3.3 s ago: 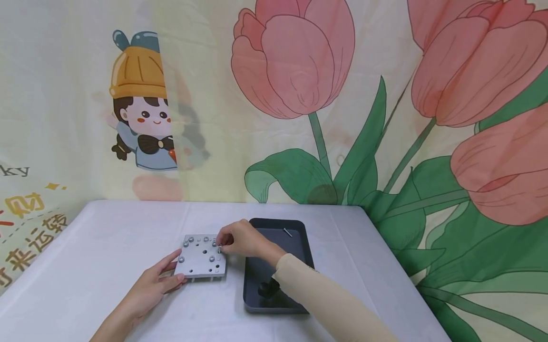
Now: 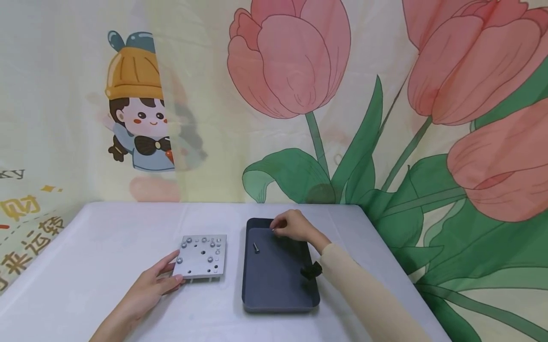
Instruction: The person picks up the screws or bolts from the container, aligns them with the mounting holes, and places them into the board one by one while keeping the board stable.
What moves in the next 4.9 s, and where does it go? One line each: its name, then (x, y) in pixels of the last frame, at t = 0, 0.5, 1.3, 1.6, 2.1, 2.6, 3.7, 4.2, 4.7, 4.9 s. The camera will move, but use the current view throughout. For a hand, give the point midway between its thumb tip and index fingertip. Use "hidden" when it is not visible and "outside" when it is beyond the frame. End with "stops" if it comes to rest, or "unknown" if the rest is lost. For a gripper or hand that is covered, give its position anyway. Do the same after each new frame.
slim silver screw: (274, 230) (263, 232) (234, 244) (224, 247) (218, 259) (215, 263) stops
right hand: (271, 231) (260, 231) (232, 244) (223, 249) (214, 260) (213, 263) (216, 260) (250, 237) (260, 245) (259, 245)

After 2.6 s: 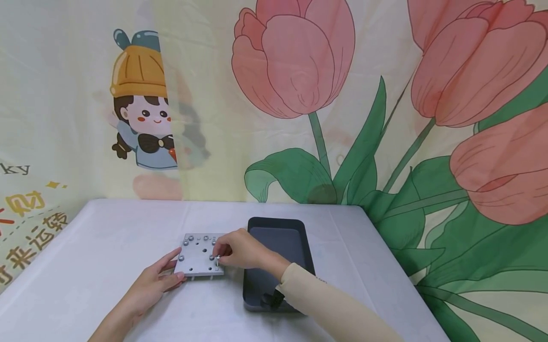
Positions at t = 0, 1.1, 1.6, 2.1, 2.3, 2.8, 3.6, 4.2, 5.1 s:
thick silver bolt: (257, 247) (257, 247) (257, 247) (257, 247) (257, 247) (257, 247) (257, 253) (255, 248) (230, 244)
right hand: (214, 261) (217, 258) (252, 236) (261, 244) (260, 244) (255, 248) (254, 255) (251, 249) (226, 247)

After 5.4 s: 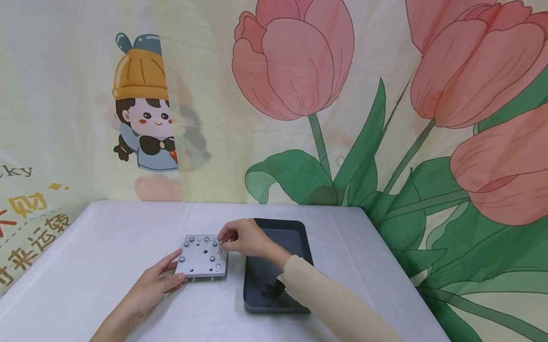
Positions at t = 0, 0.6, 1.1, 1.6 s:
thick silver bolt: (220, 243) (208, 244) (206, 247) (205, 251)
right hand: (218, 246) (205, 246) (203, 249) (202, 252)

